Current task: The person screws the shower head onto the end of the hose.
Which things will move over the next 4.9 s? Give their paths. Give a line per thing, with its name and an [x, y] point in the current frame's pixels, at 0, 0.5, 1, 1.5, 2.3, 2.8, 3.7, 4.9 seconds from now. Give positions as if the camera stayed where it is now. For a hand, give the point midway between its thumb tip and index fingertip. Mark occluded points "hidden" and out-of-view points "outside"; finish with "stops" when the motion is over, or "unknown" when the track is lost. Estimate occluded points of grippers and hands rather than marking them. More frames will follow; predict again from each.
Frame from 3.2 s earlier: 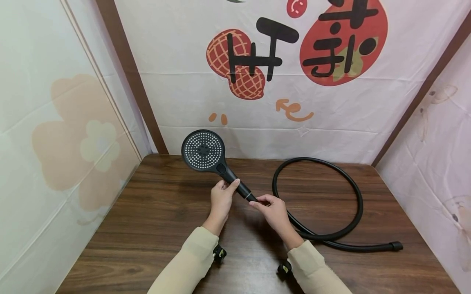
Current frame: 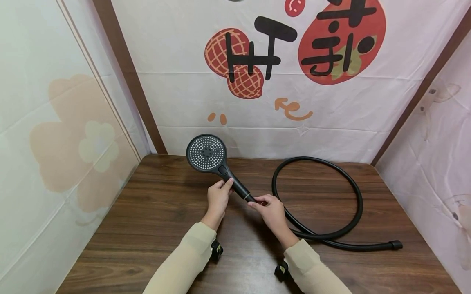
black handheld shower head: [216, 165] [217, 167] [217, 168] [218, 169] [219, 172] [219, 173] stops

